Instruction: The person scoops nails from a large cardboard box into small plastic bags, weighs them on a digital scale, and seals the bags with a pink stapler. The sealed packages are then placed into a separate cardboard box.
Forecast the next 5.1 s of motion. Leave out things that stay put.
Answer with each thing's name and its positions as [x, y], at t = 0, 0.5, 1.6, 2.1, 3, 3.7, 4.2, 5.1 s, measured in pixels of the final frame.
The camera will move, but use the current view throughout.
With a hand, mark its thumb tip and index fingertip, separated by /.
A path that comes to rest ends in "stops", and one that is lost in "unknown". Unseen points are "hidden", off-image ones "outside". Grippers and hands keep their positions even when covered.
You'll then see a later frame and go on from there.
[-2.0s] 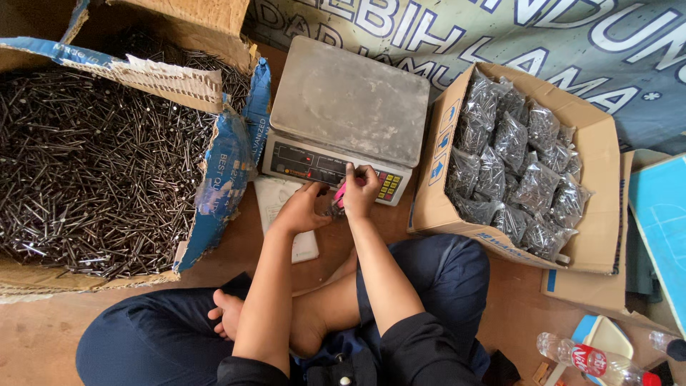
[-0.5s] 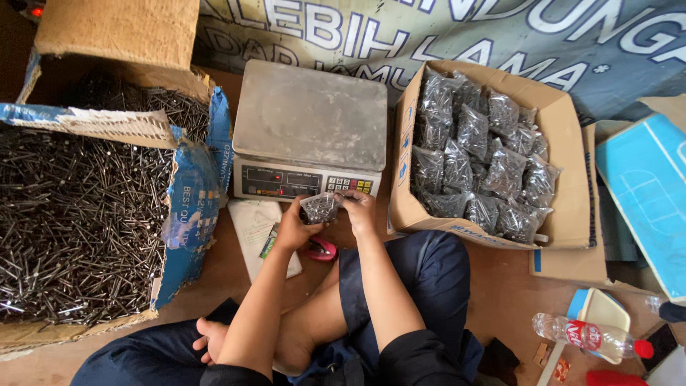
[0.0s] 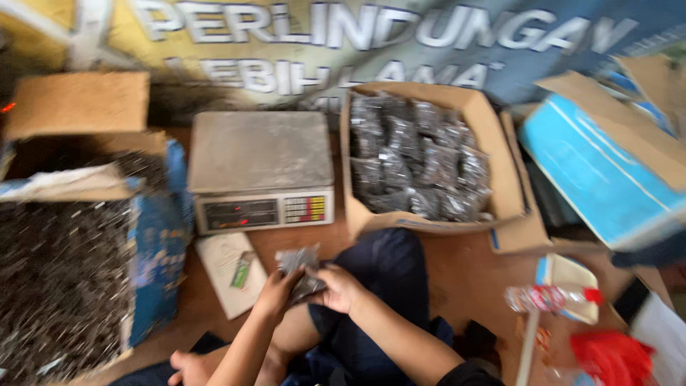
sealed bag of nails: [300, 272] [402, 251] [444, 195] hidden hidden hidden hidden hidden
open clear plastic bag: hidden hidden hidden hidden [215, 243] [99, 323] [51, 311] [40, 324]
left hand: [303, 268]/[308, 269] [406, 263]/[394, 233] [448, 199]/[436, 190] [256, 261]/[250, 248] [228, 246]/[223, 246] [87, 312]/[86, 322] [36, 325]/[48, 318] [30, 338]/[25, 321]
right hand: [307, 268]/[302, 269] [406, 273]/[400, 260] [443, 209]/[445, 196] [253, 260]/[247, 248] [225, 236]/[220, 232] [83, 331]/[80, 318] [54, 298]/[53, 285] [72, 289]/[60, 284]

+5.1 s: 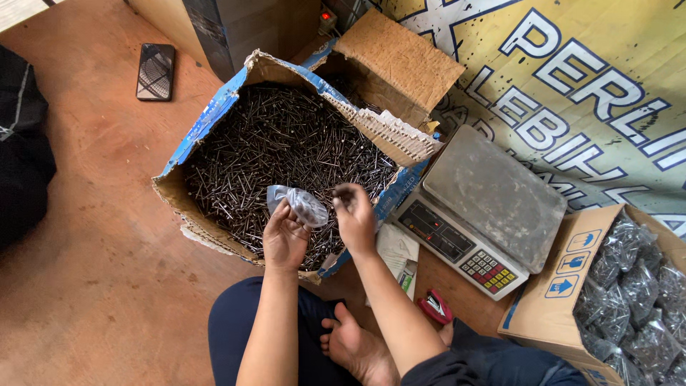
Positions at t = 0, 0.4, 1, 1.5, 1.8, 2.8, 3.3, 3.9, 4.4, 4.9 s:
open clear plastic bag: [297, 205] [311, 207] [323, 212] [324, 216] [290, 190] [269, 174] [273, 172] [271, 169] [272, 172] [316, 180]
handful of nails: hidden hidden hidden hidden hidden hidden hidden hidden [332, 159] [318, 166]
left hand: [286, 210]/[291, 195] [304, 206]/[305, 200] [297, 201]/[306, 205] [327, 227]/[331, 225] [278, 191]/[278, 180] [255, 176]/[252, 167] [253, 175]/[255, 172] [256, 177]/[256, 172] [268, 182]/[267, 178] [319, 202]/[320, 194]
right hand: [338, 201]/[337, 192] [323, 229]/[321, 202] [346, 234]/[342, 192] [336, 222]/[316, 207] [329, 206]/[310, 166] [302, 202]/[291, 170] [304, 201]/[294, 176] [304, 198]/[307, 185] [337, 172]/[327, 164] [325, 172]/[316, 167]

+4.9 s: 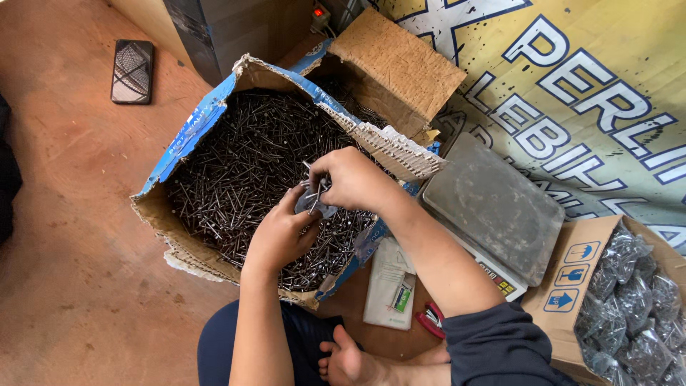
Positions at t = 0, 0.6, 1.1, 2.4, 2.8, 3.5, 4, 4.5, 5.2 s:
open clear plastic bag: [313, 200] [310, 202] [277, 190] [277, 190] [276, 186] [310, 198] [313, 201] [319, 200] [292, 198]
left hand: [316, 223]/[317, 215] [309, 226]/[314, 217] [281, 207]/[283, 201] [278, 203]/[281, 200] [278, 202]/[281, 200] [317, 216]/[319, 213] [313, 220]/[318, 217] [310, 214]/[310, 211] [286, 209]/[293, 201]
right hand: [325, 195]/[314, 190] [325, 190]/[306, 183] [326, 216]/[301, 196] [314, 212]/[309, 208] [326, 211]/[307, 198] [325, 192]/[315, 188] [317, 189]/[307, 186] [336, 187]/[326, 195] [346, 221]/[328, 206]

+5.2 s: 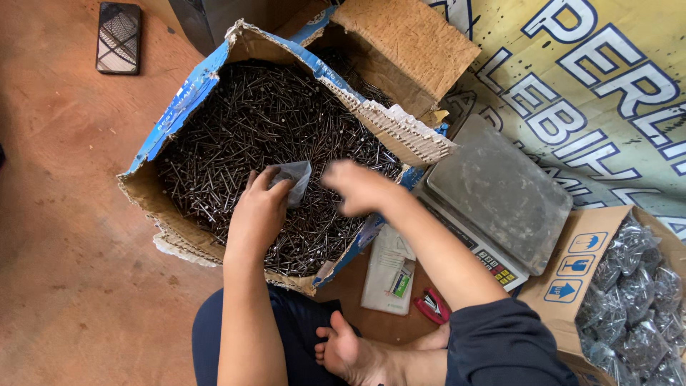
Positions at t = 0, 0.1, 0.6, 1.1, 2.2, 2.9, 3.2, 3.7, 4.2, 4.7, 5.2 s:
open clear plastic bag: [292, 180] [295, 175] [301, 173] [304, 173] [307, 176] [308, 176] [309, 181] [306, 178] [306, 185] [304, 180] [309, 174]
handful of nails: hidden hidden hidden hidden hidden [341, 177] [313, 166] [311, 172] hidden hidden hidden
left hand: [285, 192]/[292, 184] [288, 192]/[295, 182] [295, 190]/[300, 186] [299, 191]/[306, 184] [298, 192]/[306, 189] [300, 192]/[309, 189] [302, 194]/[312, 189] [301, 196]/[310, 191] [300, 195]/[308, 190] [297, 197]/[307, 192] [298, 191]/[305, 189]
right hand: [347, 205]/[329, 190] [347, 221]/[317, 197] [342, 220]/[318, 195] [344, 219]/[321, 197] [342, 208]/[330, 202] [356, 180]/[342, 171] [328, 170]/[315, 159] [315, 174]/[307, 166] [294, 177]/[296, 169] [313, 167]/[304, 162] [313, 166]/[314, 155]

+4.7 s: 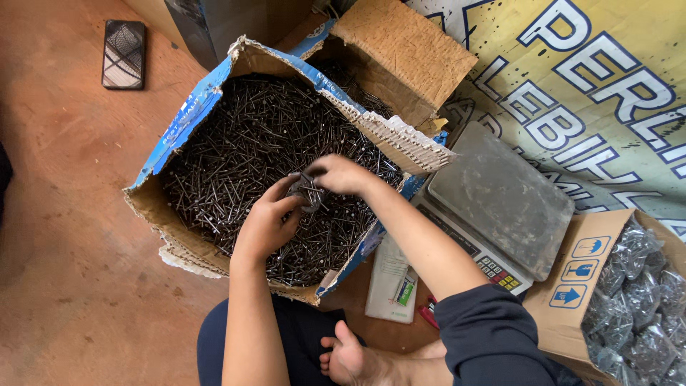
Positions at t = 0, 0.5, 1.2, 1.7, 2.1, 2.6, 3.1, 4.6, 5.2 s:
open clear plastic bag: [305, 192] [310, 186] [308, 188] [296, 193] [304, 186] [301, 184] [298, 180] [324, 192] [320, 188]
handful of nails: hidden hidden hidden hidden hidden hidden hidden [362, 171] [329, 167]
left hand: [298, 209]/[308, 204] [299, 203]/[306, 201] [304, 193]/[293, 182] [279, 191]/[274, 181] [292, 197]/[302, 192] [302, 206]/[307, 205] [298, 204]/[303, 201] [321, 211]/[330, 208] [317, 213]/[325, 209]
right hand: [314, 178]/[305, 173] [313, 177]/[315, 167] [321, 174]/[308, 166] [310, 172]/[301, 164] [323, 175]/[318, 154] [314, 242]/[308, 220] [309, 237]/[304, 217] [365, 181]/[356, 169] [324, 181]/[320, 171]

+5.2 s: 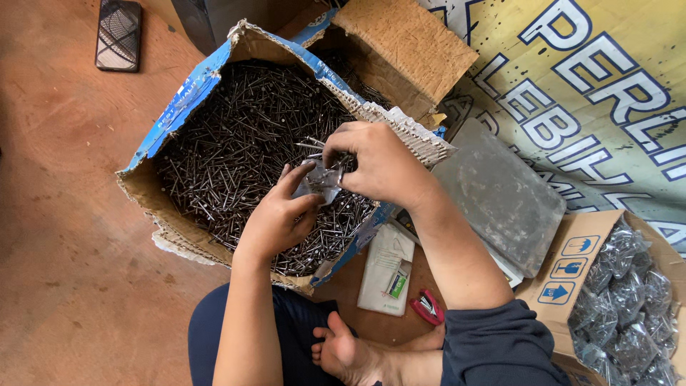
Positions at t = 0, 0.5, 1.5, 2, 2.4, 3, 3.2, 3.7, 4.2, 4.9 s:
open clear plastic bag: [319, 180] [318, 185] [310, 178] [302, 176] [308, 181] [314, 178] [313, 177] [305, 180] [300, 176] [299, 169]
handful of nails: [330, 159] [328, 175] hidden hidden hidden hidden hidden hidden hidden hidden
handful of nails: hidden hidden hidden hidden hidden [357, 162] [330, 166] hidden hidden hidden
left hand: [316, 205]/[324, 201] [316, 206]/[325, 200] [297, 194]/[305, 190] [294, 189]/[298, 186] [296, 192]/[305, 191] [308, 194]/[316, 194] [308, 195]/[316, 193] [303, 196]/[310, 195] [291, 187]/[299, 186] [288, 181]/[294, 181]
right hand: [325, 173]/[322, 162] [322, 178]/[310, 174] [324, 235]/[324, 196] [336, 225]/[325, 201] [335, 216]/[328, 210] [368, 166]/[356, 160] [344, 166]/[325, 159] [321, 167]/[309, 163] [339, 175]/[335, 170] [271, 257]/[283, 212]

